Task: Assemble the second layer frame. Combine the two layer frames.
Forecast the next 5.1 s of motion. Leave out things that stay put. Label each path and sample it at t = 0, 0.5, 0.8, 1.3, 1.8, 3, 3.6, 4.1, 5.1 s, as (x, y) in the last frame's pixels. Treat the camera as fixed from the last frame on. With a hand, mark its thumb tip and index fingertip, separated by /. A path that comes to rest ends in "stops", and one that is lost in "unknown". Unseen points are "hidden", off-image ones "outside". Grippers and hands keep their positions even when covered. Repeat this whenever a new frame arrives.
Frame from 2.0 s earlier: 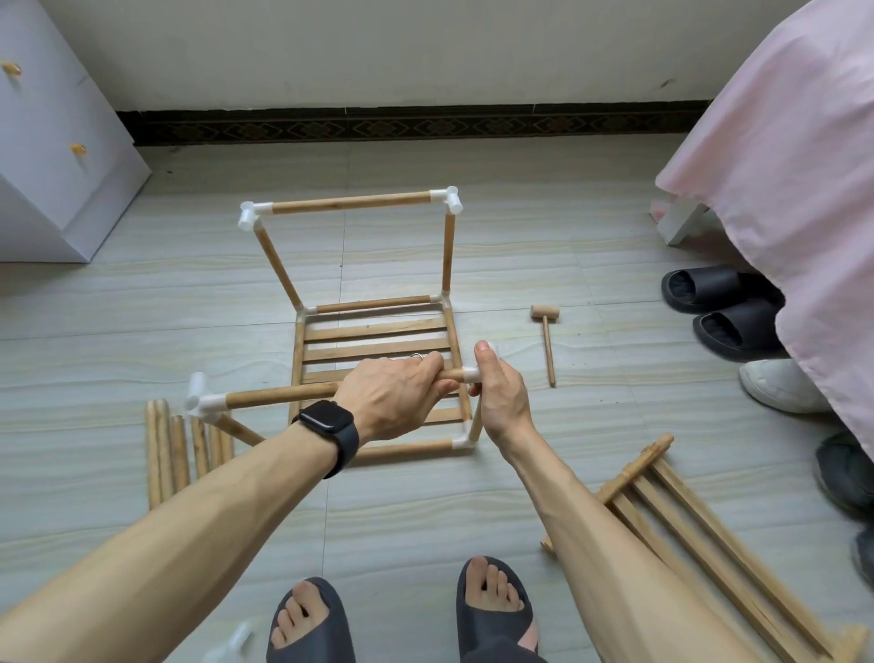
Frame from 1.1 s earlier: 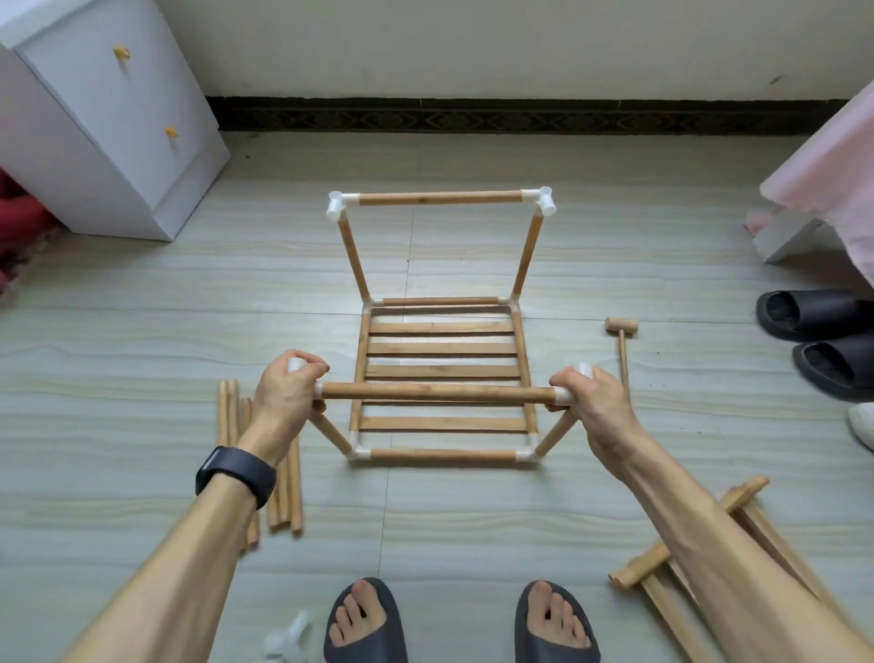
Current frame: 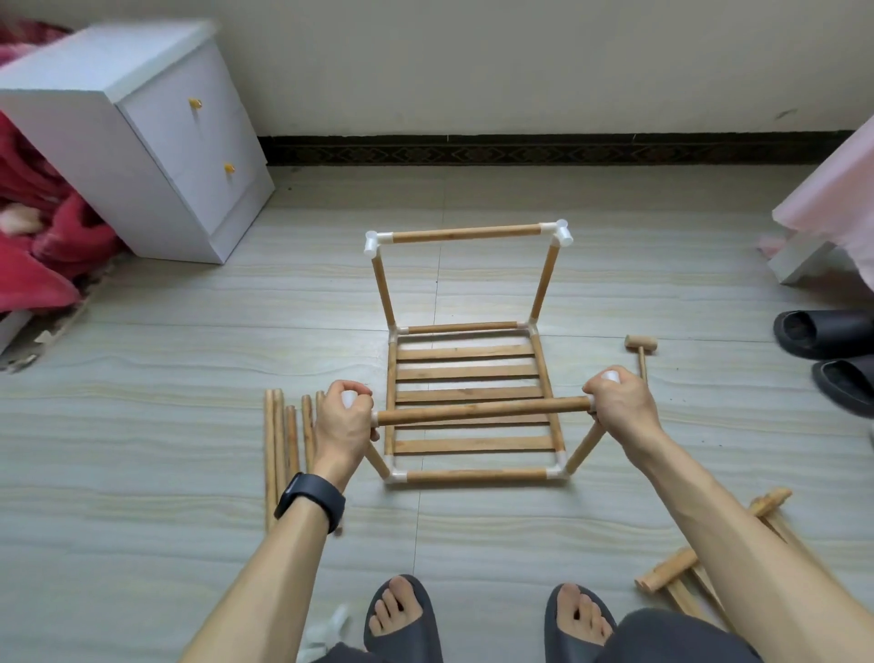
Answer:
wooden rack frame with white connectors: (467, 372) (505, 365) (505, 365) (505, 365) (505, 365) (505, 365) (505, 365) (505, 365) (480, 425)
slatted wooden shelf panel: (751, 588) (751, 588) (751, 588) outside outside (478, 307) (491, 300) (483, 330) (476, 337)
left hand: (360, 397)/(369, 393) (517, 366)/(503, 336) (685, 423)/(685, 381) (625, 429)/(623, 409) (709, 411)/(675, 390) (333, 327)/(330, 326) (336, 345)/(358, 356) (363, 414)/(360, 394) (346, 378)/(356, 400)
right hand: (592, 386)/(587, 391) (688, 406)/(671, 420) (709, 552)/(733, 568) (690, 621)/(709, 634) (817, 524)/(820, 543) (677, 303)/(624, 341) (624, 331)/(615, 379) (605, 340)/(612, 386) (600, 350)/(598, 382)

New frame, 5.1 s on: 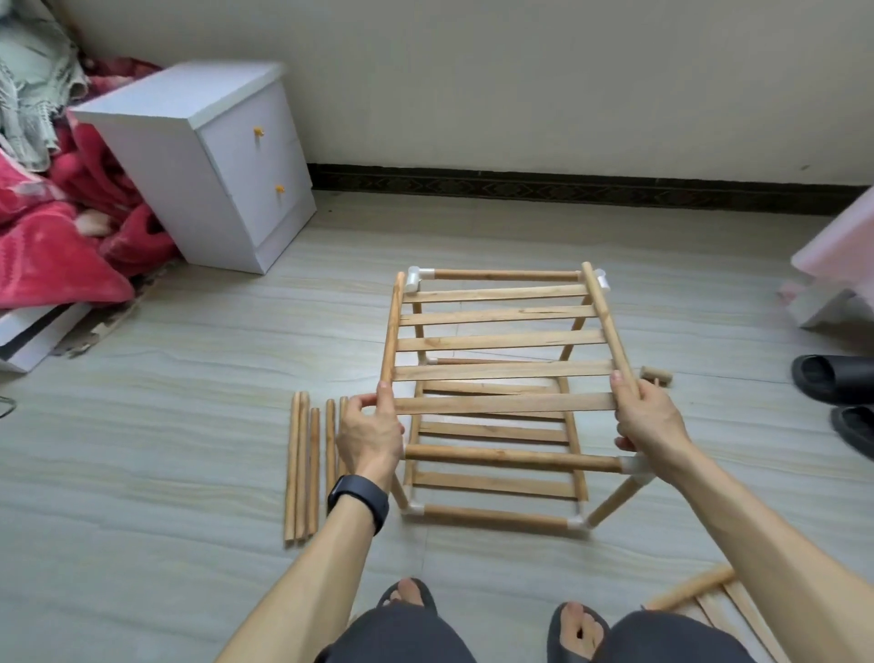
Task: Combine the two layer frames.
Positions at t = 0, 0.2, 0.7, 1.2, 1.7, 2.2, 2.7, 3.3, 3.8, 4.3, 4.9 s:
wooden rack frame with white connectors: (498, 431) (502, 427) (468, 395) (466, 396) (468, 397) (504, 414) (509, 416) (507, 407) (508, 404) (505, 368) (488, 382)
slatted wooden shelf panel: (503, 342) (507, 343) (479, 332) (481, 335) (488, 347) (516, 344) (523, 350) (519, 347) (516, 342) (510, 324) (494, 337)
left hand: (378, 377)/(385, 400) (383, 372)/(384, 391) (575, 486)/(541, 448) (559, 468)/(532, 458) (559, 465)/(535, 444) (500, 456)/(487, 386) (427, 443)/(430, 403) (425, 438)/(432, 406) (424, 428)/(430, 402) (451, 382)/(411, 362) (396, 331)/(384, 320)
right hand: (615, 369)/(611, 401) (628, 396)/(614, 406) (558, 409)/(556, 417) (550, 423)/(561, 426) (545, 440)/(557, 444) (612, 419)/(609, 420) (610, 471)/(609, 419) (604, 461)/(605, 425) (609, 446)/(604, 424) (490, 437)/(507, 397) (572, 462)/(591, 448)

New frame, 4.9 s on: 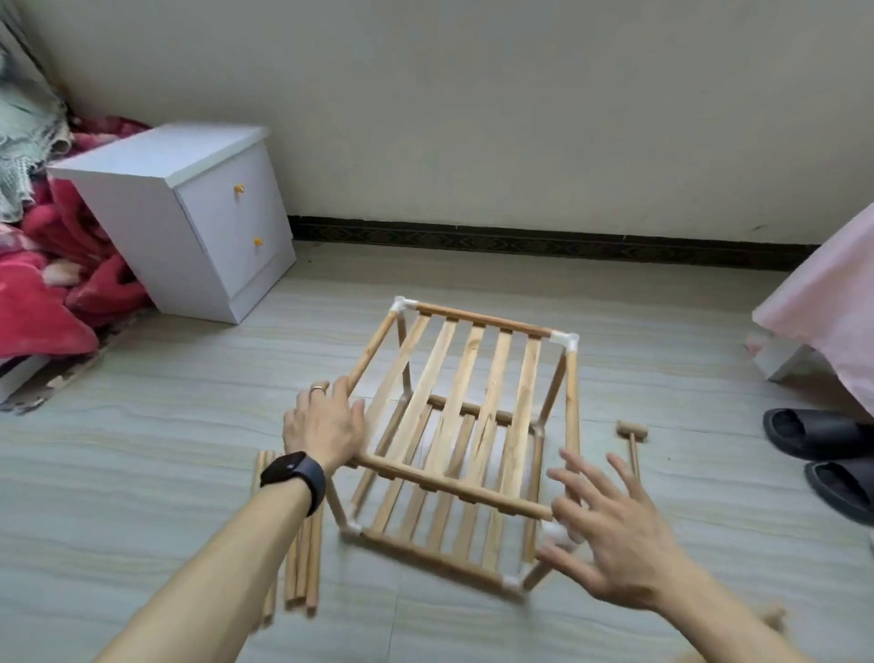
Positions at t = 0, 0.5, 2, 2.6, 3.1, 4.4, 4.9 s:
wooden rack frame with white connectors: (457, 444) (473, 438) (484, 449) (501, 443) (503, 460) stops
slatted wooden shelf panel: (462, 399) (469, 396) (498, 401) (506, 391) (517, 399) (513, 408) (511, 410)
left hand: (360, 395)/(349, 382) (424, 475)/(403, 427) (370, 447)/(380, 487) (407, 445)/(391, 478) (404, 443)/(398, 473) (378, 460)/(392, 477) (376, 441)/(400, 470)
right hand: (540, 539)/(561, 520) (419, 568)/(443, 529) (459, 458)/(464, 445) (492, 445)/(508, 429) (636, 487)/(633, 491) (649, 493)/(629, 519) (653, 499)/(628, 516)

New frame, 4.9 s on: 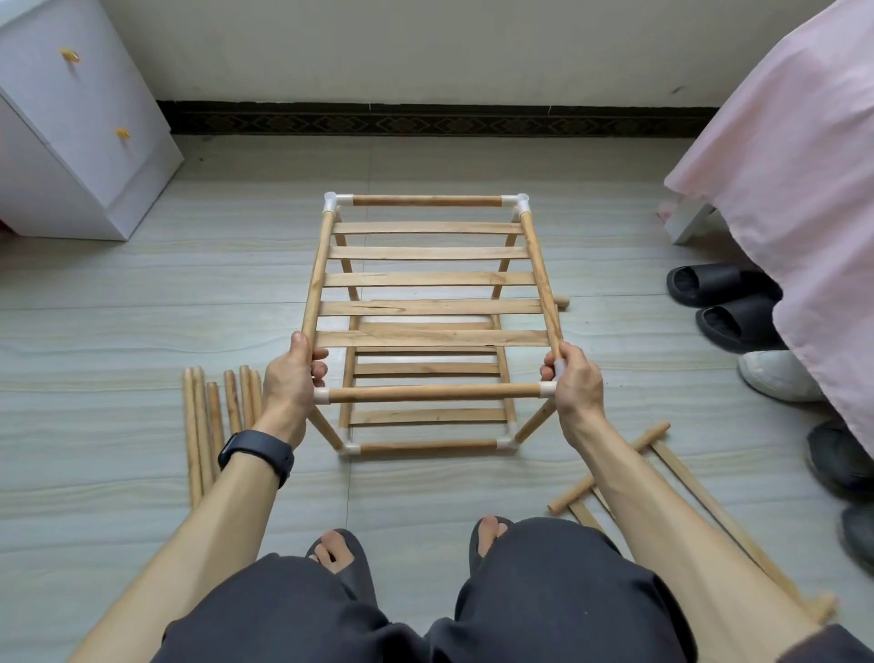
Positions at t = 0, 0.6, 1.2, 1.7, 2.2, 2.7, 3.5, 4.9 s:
wooden rack frame with white connectors: (430, 332) (418, 320) (421, 291) (423, 287) (425, 280) (431, 285) (381, 262) (401, 308)
slatted wooden shelf panel: (430, 282) (419, 266) (424, 235) (424, 233) (426, 230) (432, 236) (379, 217) (406, 264)
left hand: (296, 330)/(326, 355) (335, 333)/(309, 338) (344, 381)/(353, 339) (359, 375)/(355, 331) (340, 367)/(344, 340) (394, 390)/(369, 331) (446, 367)/(432, 339) (375, 337)/(363, 291)
right hand: (563, 345)/(542, 363) (562, 326)/(564, 343) (533, 376)/(519, 333) (535, 380)/(518, 317) (539, 362)/(525, 332) (437, 387)/(451, 319) (508, 304)/(485, 264) (464, 339)/(480, 293)

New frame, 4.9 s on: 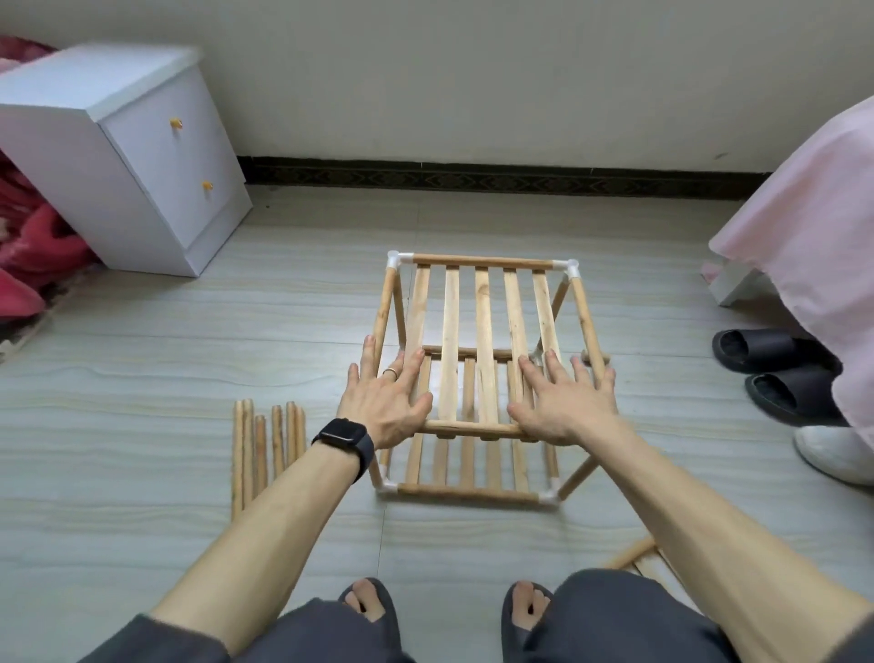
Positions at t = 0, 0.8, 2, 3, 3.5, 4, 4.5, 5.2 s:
wooden rack frame with white connectors: (475, 383) (478, 365) (479, 427) stops
slatted wooden shelf panel: (483, 344) (491, 317) (477, 397) stops
short wooden rod: (291, 440) (291, 440) (291, 440) (286, 372) (357, 300) (428, 254) (371, 228) (349, 238)
left hand: (424, 389)/(415, 344) (377, 341)/(357, 310) (282, 433)/(268, 438) (301, 384)/(301, 392) (383, 292)/(391, 319) (384, 330)/(372, 347) (380, 330)/(371, 335) (372, 341)/(359, 312)
right hand: (510, 396)/(526, 352) (540, 367)/(594, 342) (352, 386)/(363, 343) (335, 428)/(351, 374) (375, 332)/(388, 299) (447, 156)/(450, 203) (351, 158)/(385, 193) (306, 191)/(332, 219)

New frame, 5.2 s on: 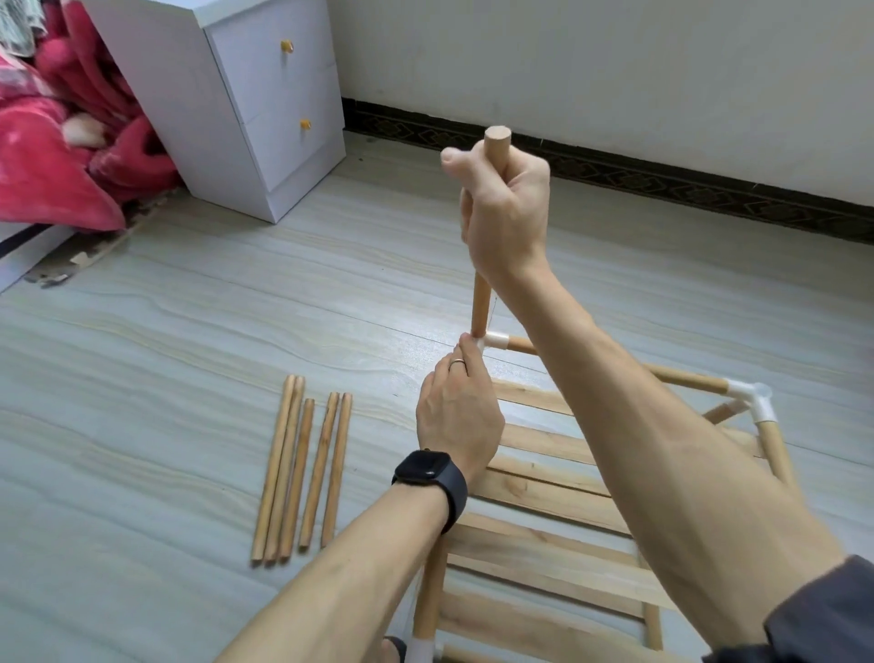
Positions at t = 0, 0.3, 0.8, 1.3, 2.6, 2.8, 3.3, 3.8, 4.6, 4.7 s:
short wooden rod: (489, 239) (510, 240) (519, 215) stops
short wooden rod: (318, 472) (318, 472) (318, 472) (325, 457) (555, 416) (703, 422) outside outside outside (871, 295)
left hand: (471, 372)/(460, 327) (470, 388)/(468, 321) (514, 403)/(498, 347) (363, 446)/(338, 425) (551, 475)/(536, 473) (812, 430)/(735, 461) (738, 473)/(722, 406) stops
right hand: (448, 158)/(474, 207) (489, 161)/(488, 194) (556, 393)/(563, 363) (538, 430)/(547, 380) (577, 461)/(613, 363) (748, 446)/(744, 405) outside outside/(863, 351) (833, 319)/(831, 344) (832, 318)/(824, 340)

